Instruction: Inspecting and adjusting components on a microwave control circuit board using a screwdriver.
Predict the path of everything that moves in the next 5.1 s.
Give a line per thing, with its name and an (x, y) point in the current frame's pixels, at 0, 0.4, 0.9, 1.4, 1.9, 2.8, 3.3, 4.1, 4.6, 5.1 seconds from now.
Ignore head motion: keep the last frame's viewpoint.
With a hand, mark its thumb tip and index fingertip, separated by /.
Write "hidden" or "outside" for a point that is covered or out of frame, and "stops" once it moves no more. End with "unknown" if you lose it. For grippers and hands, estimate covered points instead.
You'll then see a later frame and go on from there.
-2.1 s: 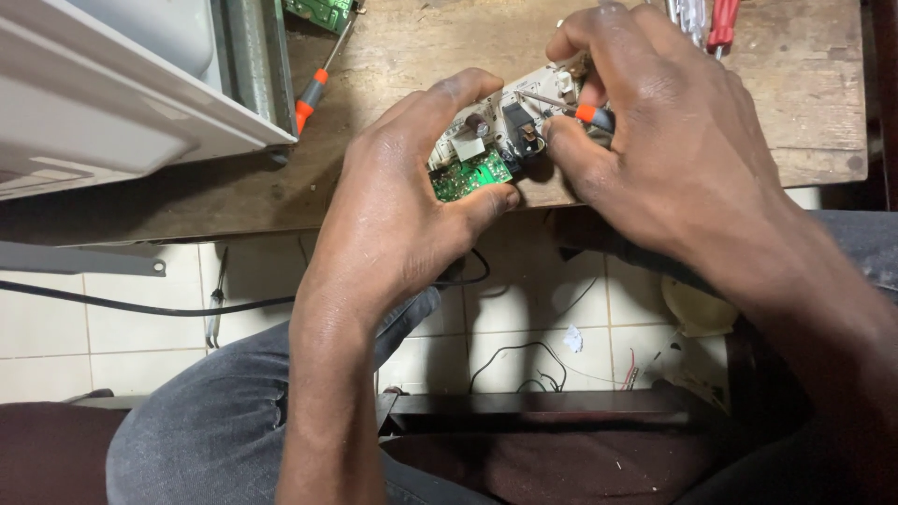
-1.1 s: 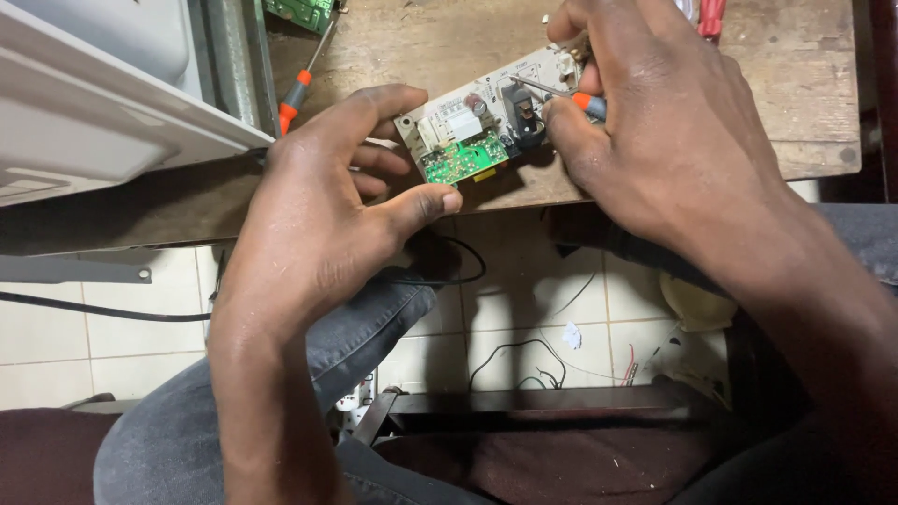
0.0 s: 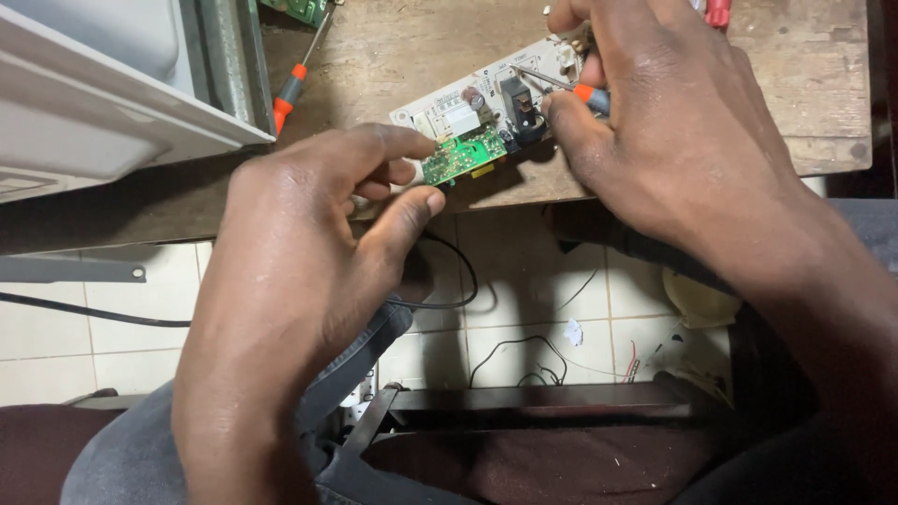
orange and grey screwdriver: (586, 94) (586, 93) (584, 92) (578, 103) stops
left hand: (430, 202)/(436, 155) (439, 202)/(433, 164) (439, 196)/(439, 167) (426, 179)/(431, 153) (452, 184)/(423, 152) (449, 172)/(439, 147) (451, 150)/(443, 156) (449, 151)/(436, 155) (451, 158)/(434, 158) (452, 158)/(444, 143)
right hand: (567, 107)/(560, 33) (568, 103)/(561, 35) (565, 101)/(554, 33) (553, 127)/(544, 33) (554, 126)/(537, 29) (555, 126)/(539, 41) (559, 122)/(539, 51) (554, 124)/(541, 55) (560, 123)/(559, 60) (561, 123)/(562, 67)

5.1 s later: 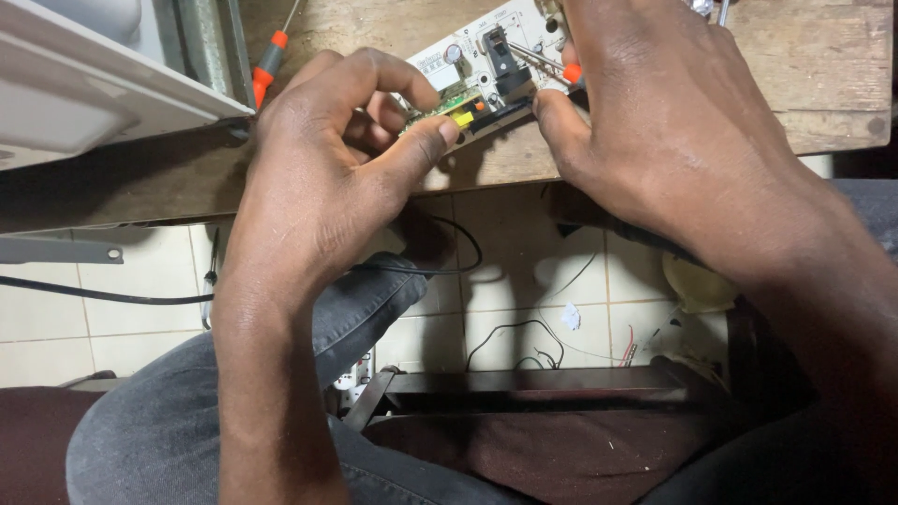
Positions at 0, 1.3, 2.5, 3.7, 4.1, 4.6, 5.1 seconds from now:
white and green control circuit board: (508, 65) (511, 66) (511, 71) (513, 66) (492, 81) (514, 53) (497, 56)
orange and grey screwdriver: (572, 73) (573, 77) (626, 37) (653, 18) (573, 96) (547, 167) (570, 118)
left hand: (443, 131)/(434, 114) (448, 136)/(391, 27) (444, 144)/(421, 53) (447, 138)/(421, 52) (446, 135)/(423, 52) (438, 147)/(425, 45) (440, 141)/(417, 52)
right hand: (560, 93)/(562, 31) (560, 97)/(569, 40) (606, 52)/(573, 54) (624, 57)/(678, 89) (588, 187)/(452, 73) (578, 255)/(425, 186) (540, 147)/(491, 116)

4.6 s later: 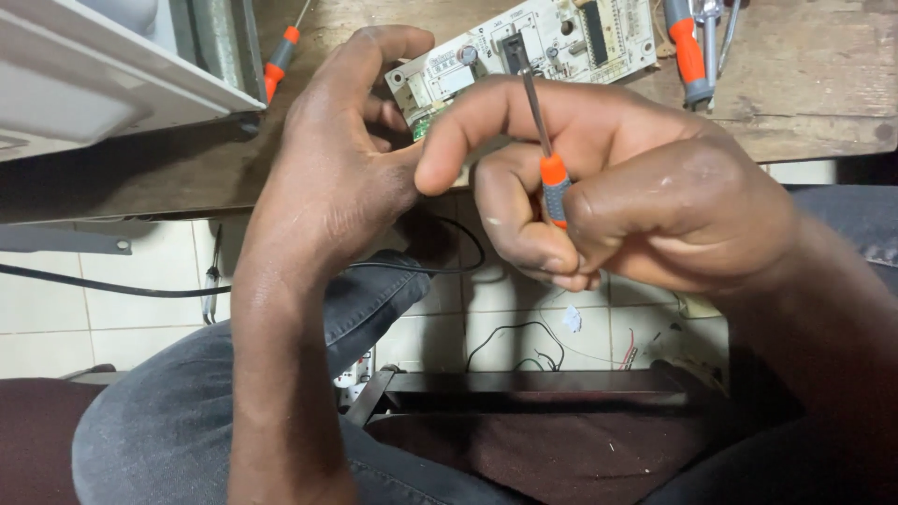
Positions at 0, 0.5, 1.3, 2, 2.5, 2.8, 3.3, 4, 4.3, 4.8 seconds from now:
white and green control circuit board: (522, 58) (505, 61) (513, 53) (513, 51) (510, 47) (507, 45) (507, 41) (518, 41) (518, 38) (511, 40)
orange and grey screwdriver: (554, 173) (576, 123) (555, 121) (547, 114) (523, 116) (506, 112) (507, 116) (477, 123) (468, 121) (501, 123)
left hand: (445, 150)/(433, 49) (447, 144)/(425, 55) (471, 163)/(431, 59) (463, 159)/(436, 43) (459, 152)/(436, 32) (456, 154)/(439, 39) (460, 157)/(440, 35) (463, 151)/(441, 25) (464, 144)/(436, 13) (467, 150)/(449, 34)
right hand: (584, 260)/(433, 189) (546, 151)/(498, 120) (518, 125)/(530, 124) (543, 111)/(532, 112) (534, 126)/(518, 117) (518, 100)/(497, 112) (514, 99)/(501, 114) (495, 116)/(492, 125) (482, 127)/(481, 126) (499, 117)/(503, 118)

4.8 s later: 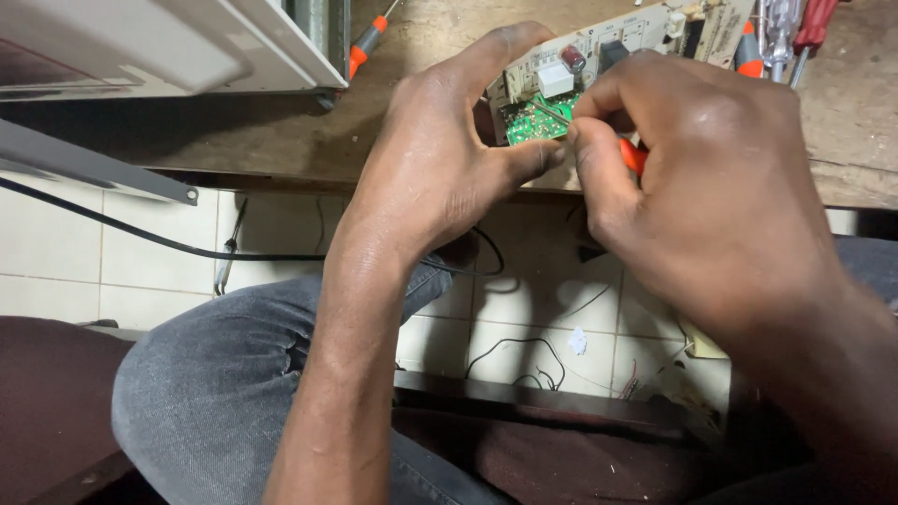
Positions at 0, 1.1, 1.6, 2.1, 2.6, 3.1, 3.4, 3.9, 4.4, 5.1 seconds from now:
white and green control circuit board: (609, 58) (608, 57) (598, 61) (603, 63) (600, 56) (593, 53) (593, 47) (600, 46) (599, 37) (598, 37)
orange and grey screwdriver: (586, 132) (638, 90) (618, 99) (612, 104) (610, 101) (629, 77) (611, 121) (590, 118) (590, 105) (586, 118)
left hand: (546, 153)/(549, 44) (532, 155)/(545, 28) (561, 148)/(551, 31) (566, 157)/(547, 32) (534, 153)/(507, 44) (500, 53)/(493, 38) (498, 41)/(507, 52) (488, 28)/(504, 78) (481, 7)/(485, 78) (485, 9)/(500, 59)
right hand: (587, 125)/(589, 127) (621, 141)/(634, 75) (591, 127)/(606, 50) (591, 132)/(613, 60) (584, 114)/(600, 31) (612, 103)/(636, 58) (600, 133)/(604, 106) (584, 135)/(590, 98) (593, 121)/(585, 96) (583, 127)/(584, 111)

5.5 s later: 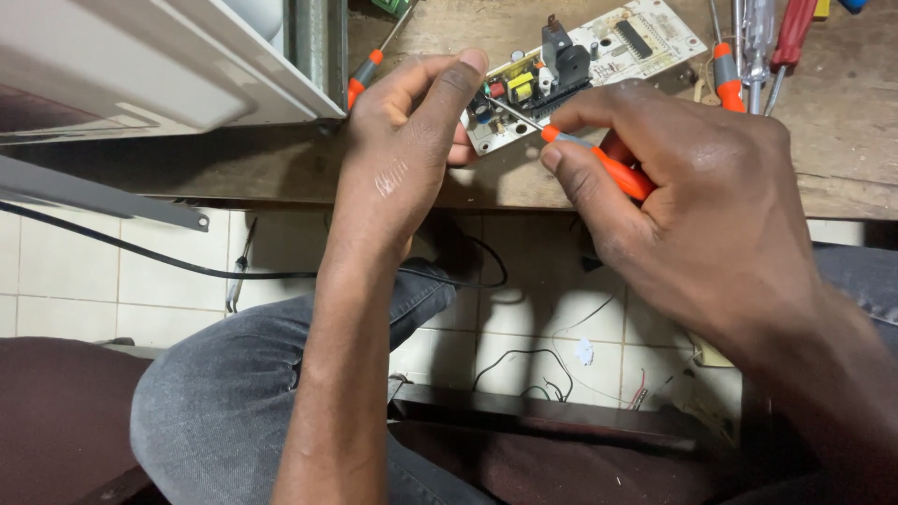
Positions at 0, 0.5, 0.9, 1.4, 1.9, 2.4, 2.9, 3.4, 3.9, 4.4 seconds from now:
orange and grey screwdriver: (558, 137) (557, 140) (545, 150) (544, 156) (552, 153) (549, 158) (542, 166) (560, 149) (571, 139) (570, 144)
left hand: (475, 57)/(494, 77) (471, 65)/(488, 104) (477, 63)/(501, 86) (487, 71)/(500, 84) (492, 80)/(501, 86) (492, 78)/(501, 86) stops
right hand: (554, 146)/(559, 128) (557, 146)/(560, 135) (554, 164)/(544, 143) (554, 165)/(545, 160) (560, 157)/(556, 162) (556, 164)/(550, 163) (550, 167)/(542, 184) (565, 148)/(580, 150) (560, 123)/(583, 127) (571, 140)/(585, 131)

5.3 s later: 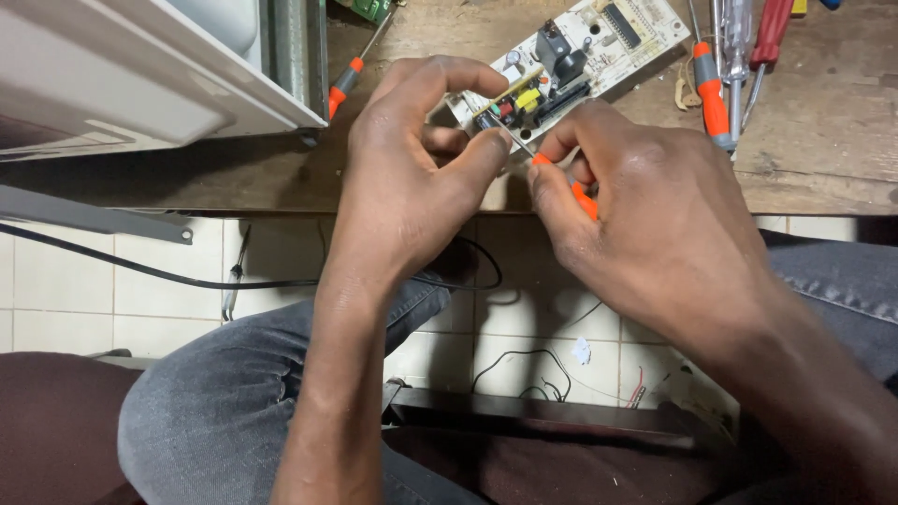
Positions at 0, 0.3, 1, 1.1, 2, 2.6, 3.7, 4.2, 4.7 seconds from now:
white and green control circuit board: (564, 70) (562, 72) (563, 70) (562, 70) (507, 55) (504, 56) (526, 38) stops
orange and grey screwdriver: (544, 163) (581, 178) (582, 184) (581, 184) (588, 167) (549, 226) (556, 213) (542, 214) hidden
left hand: (489, 141)/(510, 88) (490, 130)/(498, 111) (490, 115)/(490, 123) (490, 112)/(486, 125) (448, 62)/(432, 79) (436, 52)/(431, 77) (508, 147)/(515, 57) (487, 126)/(500, 83) (473, 97)/(474, 106)
right hand: (540, 170)/(551, 175) (581, 191)/(600, 194) (592, 194)/(609, 194) (589, 194)/(607, 192) (584, 179)/(595, 170) (563, 230)/(575, 241) (529, 202)/(504, 229) (547, 233)/(491, 221) (544, 237)/(531, 225)

